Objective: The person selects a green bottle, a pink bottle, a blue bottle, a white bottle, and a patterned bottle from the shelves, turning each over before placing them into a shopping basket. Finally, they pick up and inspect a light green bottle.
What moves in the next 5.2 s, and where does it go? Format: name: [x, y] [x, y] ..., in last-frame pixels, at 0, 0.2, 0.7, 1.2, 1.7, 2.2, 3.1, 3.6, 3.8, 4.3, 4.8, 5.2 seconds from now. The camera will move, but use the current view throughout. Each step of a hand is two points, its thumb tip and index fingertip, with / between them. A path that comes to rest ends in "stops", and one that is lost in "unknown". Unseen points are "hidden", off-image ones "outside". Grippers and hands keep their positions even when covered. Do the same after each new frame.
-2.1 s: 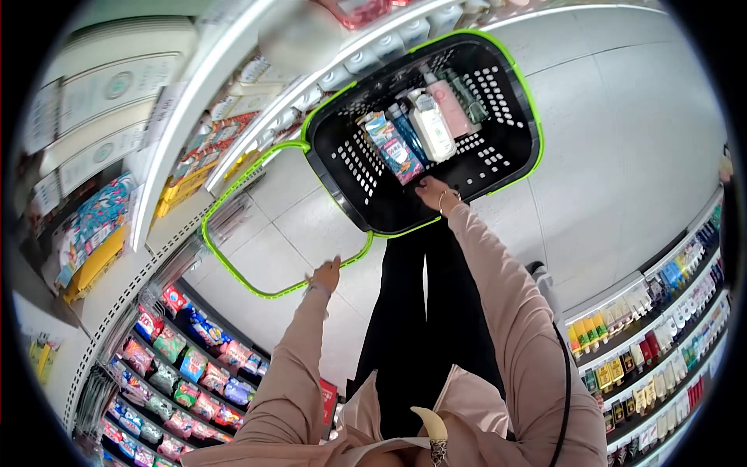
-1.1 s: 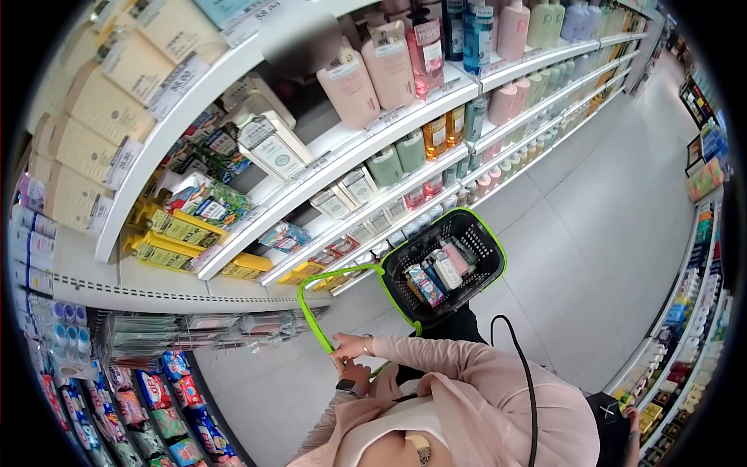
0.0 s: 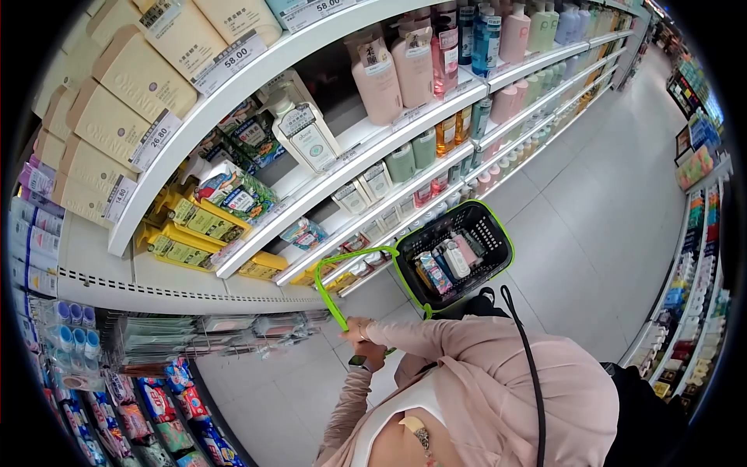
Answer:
black shopping basket with green handle: [453, 256] [451, 256] [458, 251] [455, 251] [456, 252] [460, 248] [475, 250] [483, 237] [493, 238] [526, 217] [564, 192] [569, 186]
left hand: [379, 357]/[385, 340] [384, 357]/[387, 340] [402, 357]/[402, 360] [404, 386]/[399, 382] [409, 392]/[404, 388] [431, 368]/[424, 366] [430, 360]/[424, 359] [439, 334]/[433, 335] [465, 332]/[458, 332] [520, 314]/[512, 313] [532, 307]/[531, 299] [522, 284]/[515, 274]

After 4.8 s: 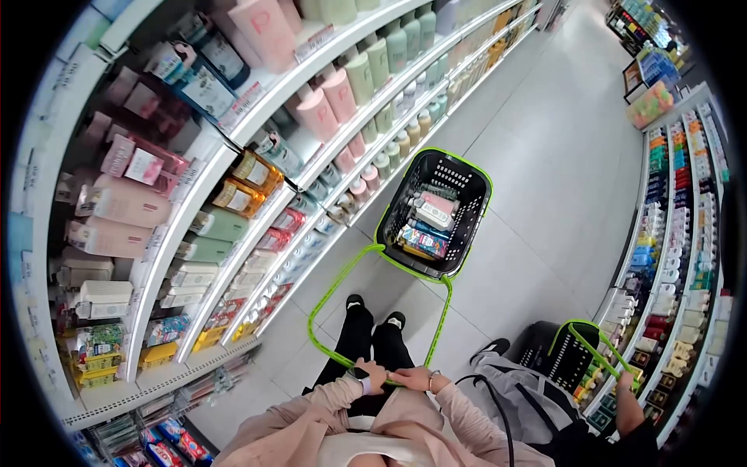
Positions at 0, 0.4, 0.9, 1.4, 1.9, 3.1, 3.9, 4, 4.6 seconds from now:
black shopping basket with green handle: [434, 215] [437, 213] [410, 221] [417, 196] [452, 161] [494, 74] [520, 60] stops
left hand: [380, 390]/[383, 377] [369, 360]/[364, 345] [326, 349]/[321, 333] [336, 318]/[331, 305] [369, 298]/[357, 283] [470, 174]/[468, 173] [510, 110]/[495, 100] [510, 109]/[487, 92] [489, 109]/[485, 112]
right hand: [390, 376]/[395, 375] [391, 368]/[410, 369] [353, 368]/[365, 368] [353, 341]/[370, 342] [402, 314]/[408, 309] [505, 189]/[511, 191] [537, 133]/[537, 138] [534, 133]/[533, 138] [502, 130]/[508, 137]

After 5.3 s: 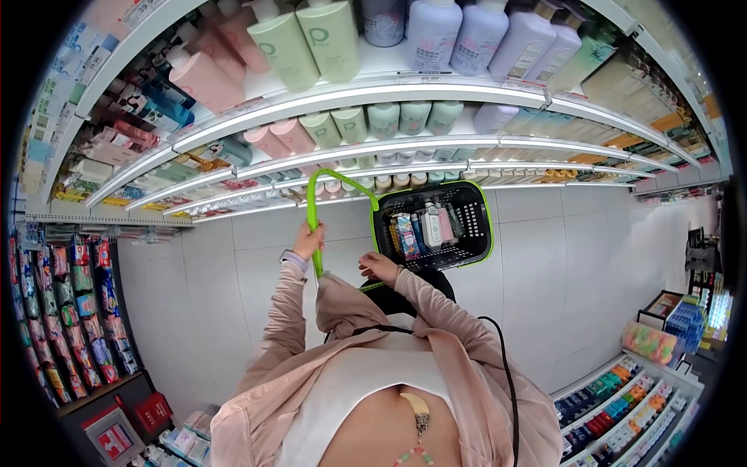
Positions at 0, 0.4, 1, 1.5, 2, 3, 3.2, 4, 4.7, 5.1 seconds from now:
light green bottle with pink sticker: [444, 117] [444, 117] [444, 117] [442, 118] [466, 137] [490, 193] [480, 216] [469, 229] [466, 208] [470, 208]
left hand: [322, 226]/[320, 226] [285, 275]/[266, 273] [363, 240]/[364, 238] [445, 223]/[449, 217] [451, 174]/[438, 142] [495, 177]/[503, 166] [471, 161]/[522, 165] [456, 190]/[493, 193] [456, 169]/[489, 170] [465, 169]/[475, 163]
right hand: [359, 258]/[358, 262] [431, 205]/[427, 205] [452, 124]/[462, 113] [437, 97]/[447, 89] [473, 144]/[488, 128] [525, 249]/[494, 213] [533, 254]/[467, 257] [519, 244]/[471, 251] [518, 236]/[481, 229] [516, 253]/[488, 231]

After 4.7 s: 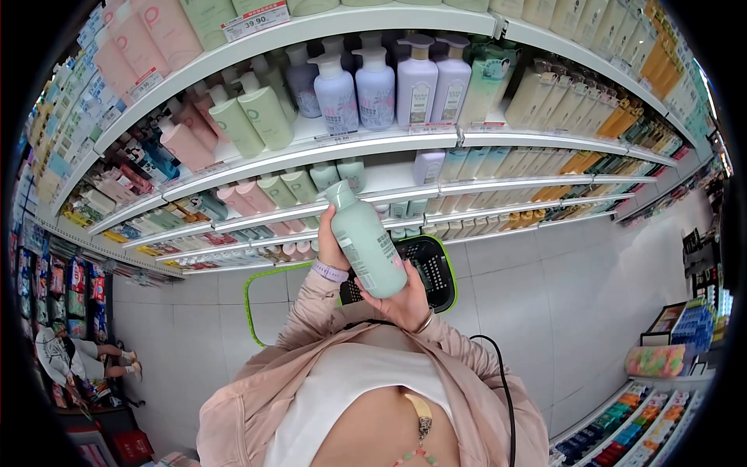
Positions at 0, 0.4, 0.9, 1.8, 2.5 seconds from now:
light green bottle with pink sticker: [365, 242] [368, 240] [358, 240] [361, 240] [397, 256]
left hand: [331, 203]/[367, 202] [333, 201]/[354, 198] [324, 198]/[352, 194] [327, 199]/[356, 196] [378, 221]/[390, 220]
right hand: [408, 259]/[374, 257] [403, 273]/[383, 258] [409, 262]/[361, 269] unknown

